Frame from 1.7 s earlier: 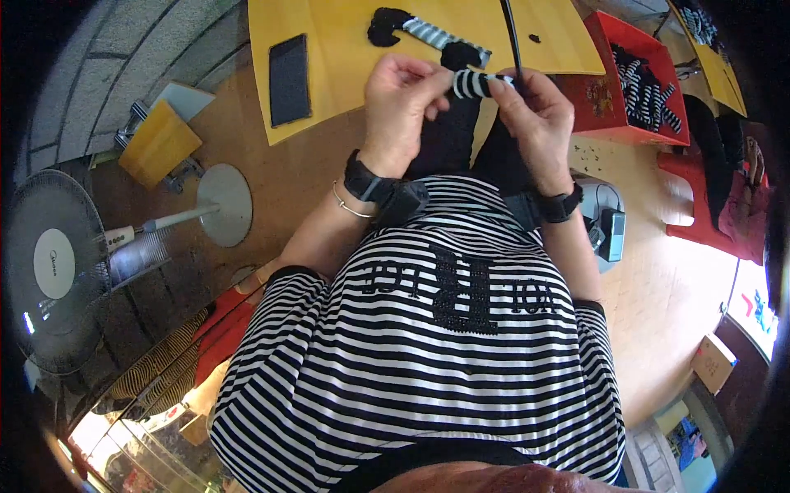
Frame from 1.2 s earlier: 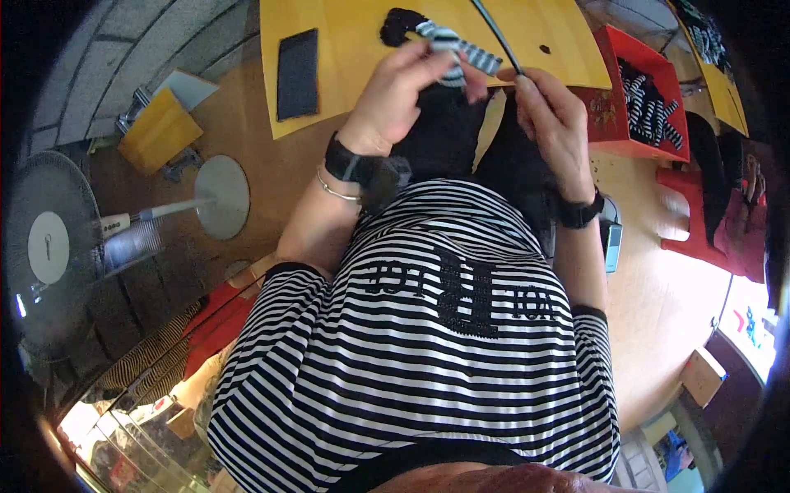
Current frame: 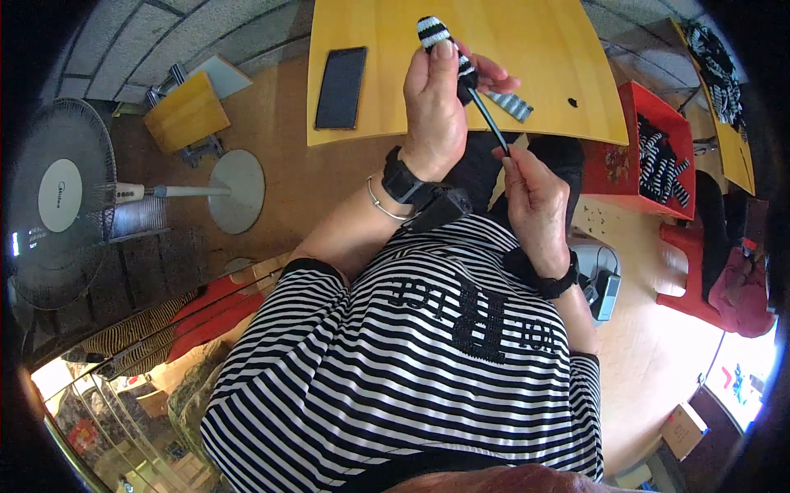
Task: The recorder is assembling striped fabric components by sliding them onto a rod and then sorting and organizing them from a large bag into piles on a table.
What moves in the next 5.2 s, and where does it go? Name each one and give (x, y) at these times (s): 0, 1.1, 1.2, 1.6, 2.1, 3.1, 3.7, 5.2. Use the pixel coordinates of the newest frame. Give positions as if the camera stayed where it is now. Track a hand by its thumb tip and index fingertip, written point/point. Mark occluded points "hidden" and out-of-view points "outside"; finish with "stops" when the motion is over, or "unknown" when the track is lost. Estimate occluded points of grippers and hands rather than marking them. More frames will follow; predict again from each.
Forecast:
black-and-white striped fabric leg with black boot: (444, 49) (446, 55) (452, 56) (418, 47) (424, 44) (404, 43) (398, 46) (427, 66)
thin black rod with gold band: (483, 110) (484, 113) (485, 109) (472, 106) (477, 110) (466, 108) (463, 111) hidden
left hand: (439, 43)/(471, 55) (419, 26)/(462, 44) (432, 27)/(469, 46) (395, 19)/(428, 26) (417, 22)/(447, 38) (371, 17)/(418, 29) (397, 29)/(427, 44) (380, 28)/(416, 32)
right hand: (509, 166)/(505, 154) (484, 130)/(481, 128) (483, 120)/(478, 122) (504, 165)/(492, 165) (503, 162)/(494, 159) (502, 164)/(492, 162) (489, 156)/(480, 153) (485, 137)/(477, 139)

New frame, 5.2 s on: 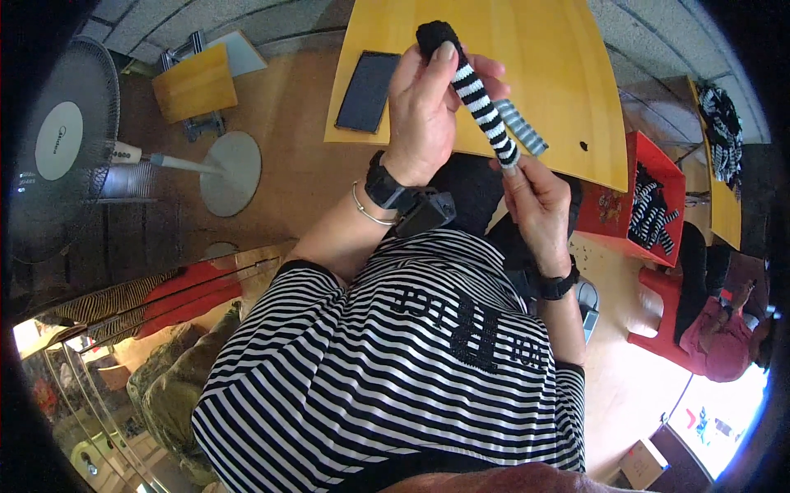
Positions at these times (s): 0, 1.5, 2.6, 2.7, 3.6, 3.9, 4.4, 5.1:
black-and-white striped fabric leg with black boot: (470, 91) (474, 98) (488, 100) (490, 98) (495, 113) (484, 110) (493, 115) (493, 118)
left hand: (443, 46)/(471, 57) (459, 54)/(473, 94) (470, 66)/(477, 60) (475, 68)/(482, 61) (500, 88)/(508, 86) (479, 69)/(496, 80) (516, 93)/(523, 109) (474, 59)/(471, 94)
right hand: (506, 168)/(497, 167) (535, 163)/(534, 158) (496, 165)/(485, 169) (494, 163)/(482, 167) (521, 173)/(521, 170) (520, 164)/(510, 161) (516, 161)/(507, 163) (534, 168)/(530, 166)

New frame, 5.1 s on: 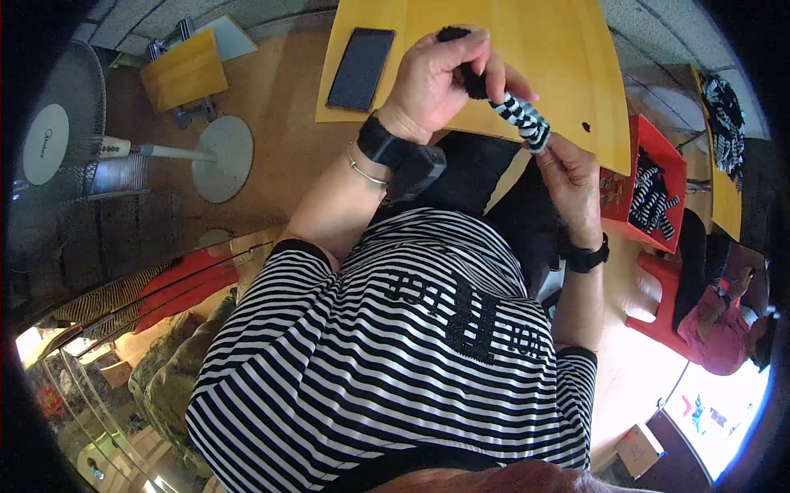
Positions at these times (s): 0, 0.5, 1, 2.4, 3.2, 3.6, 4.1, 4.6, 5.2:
black-and-white striped fabric leg with black boot: (494, 95) (471, 83) (489, 74) (477, 81) (497, 82) (499, 82) (431, 62) (511, 164) (660, 190)
black-and-white striped fabric leg with black boot: (513, 93) (513, 93) (513, 93) (513, 93) (513, 93) (513, 93) (513, 93) (513, 93) (529, 97)
thin black rod with gold band: hidden hidden hidden hidden hidden hidden (543, 169) (549, 134) (690, 192)
left hand: (474, 32)/(471, 69) (457, 26)/(481, 58) (431, 26)/(451, 25) (448, 25)/(470, 44) (484, 56)/(506, 94) (485, 60)/(506, 97) (392, 30)/(410, 31) (493, 107)/(495, 107) (506, 105)/(523, 88)
right hand: (536, 148)/(532, 146) (500, 137)/(481, 146) (513, 157)/(495, 165) (507, 152)/(495, 159) (498, 147)/(481, 160) (504, 145)/(487, 157) (542, 197)/(535, 205) (518, 184)/(519, 190) (671, 193)/(669, 195)

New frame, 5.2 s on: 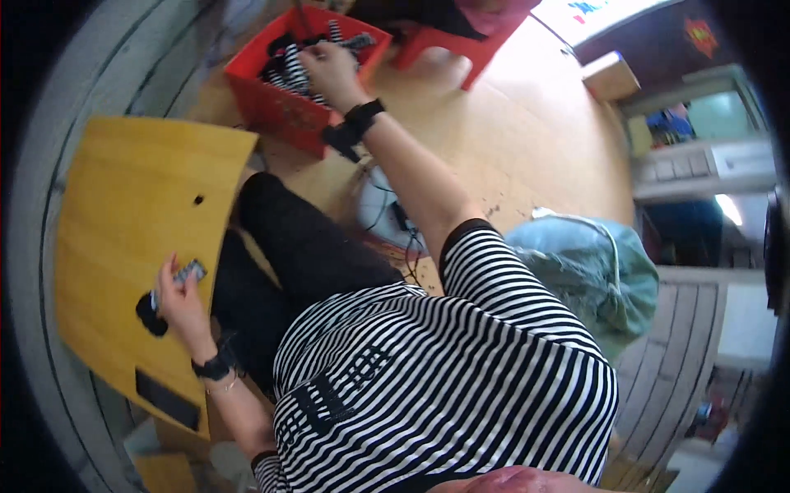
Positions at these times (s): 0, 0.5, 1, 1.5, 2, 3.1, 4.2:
black-and-white striped fabric leg with black boot: (167, 291) (178, 283) (172, 292) (179, 298) (183, 305) (176, 308) (177, 315)
thin black rod with gold band: (305, 25) (172, 277) (157, 279) (150, 306) (154, 311) (145, 306) (145, 274)
left hand: (187, 273)/(171, 255) (190, 291)/(188, 286) (176, 305)/(172, 298) (180, 320)/(182, 314) (184, 315)/(178, 304) (165, 318)/(169, 311) (192, 302)/(186, 287)
right hand: (300, 55)/(307, 55) (203, 292)/(203, 277) (195, 307)/(202, 298) (187, 319)/(189, 313) (194, 322)/(199, 306) (185, 314)/(187, 304) (199, 279)/(193, 274)

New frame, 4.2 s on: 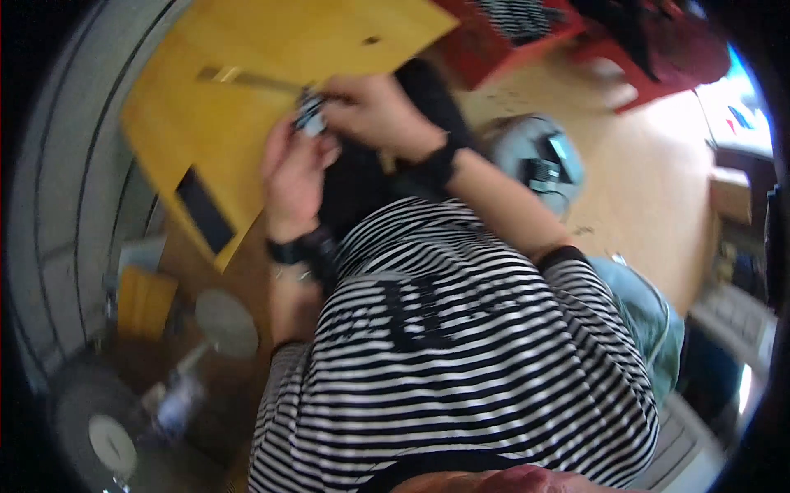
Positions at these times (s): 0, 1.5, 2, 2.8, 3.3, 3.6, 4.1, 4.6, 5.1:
black-and-white striped fabric leg with black boot: (310, 111) (320, 125) (333, 137) (344, 144) (327, 131) (335, 122) (250, 132) (264, 126) (244, 120)
thin black rod with gold band: (265, 83) (288, 94) (289, 104) (281, 115) (313, 78) (278, 103) (322, 140) (319, 132) (311, 130)
left hand: (303, 131)/(304, 115) (317, 133)/(310, 129) (332, 147)/(324, 144) (333, 155)/(323, 152) (313, 136)/(302, 143) (335, 131)/(334, 114) (222, 135)/(237, 121) (232, 125)/(258, 113) (237, 116)/(268, 105)
right hand: (324, 113)/(318, 108) (334, 123)/(331, 123) (339, 124)/(340, 127) (336, 124)/(339, 126) (338, 119)/(335, 113) (336, 122)/(331, 120) (387, 152)/(380, 148) (375, 145)/(367, 136) (343, 145)/(341, 138)

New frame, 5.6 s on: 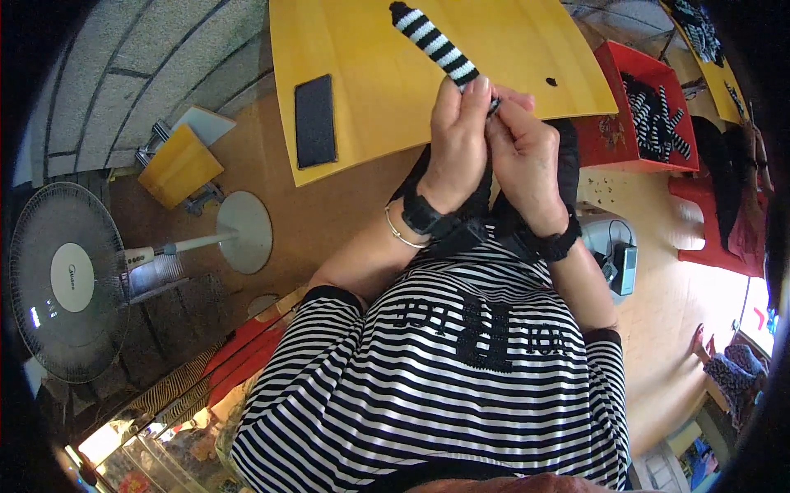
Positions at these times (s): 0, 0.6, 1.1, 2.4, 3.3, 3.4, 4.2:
black-and-white striped fabric leg with black boot: (447, 57) (436, 67) (408, 55) (424, 58) (453, 65) (461, 65) (462, 87)
thin black rod with gold band: hidden hidden (473, 118) (490, 120) hidden hidden hidden
left hand: (477, 77)/(495, 85) (429, 42)/(456, 58) (405, 33)/(425, 37) (417, 33)/(445, 49) (458, 69)/(488, 97) (463, 73)/(491, 98) (467, 75)/(487, 88)
right hand: (487, 115)/(488, 119) (472, 120)/(475, 137) (501, 160)/(490, 164) (514, 158)/(508, 156) (500, 133)/(491, 137) (501, 131)/(492, 134) (494, 137)/(487, 146)

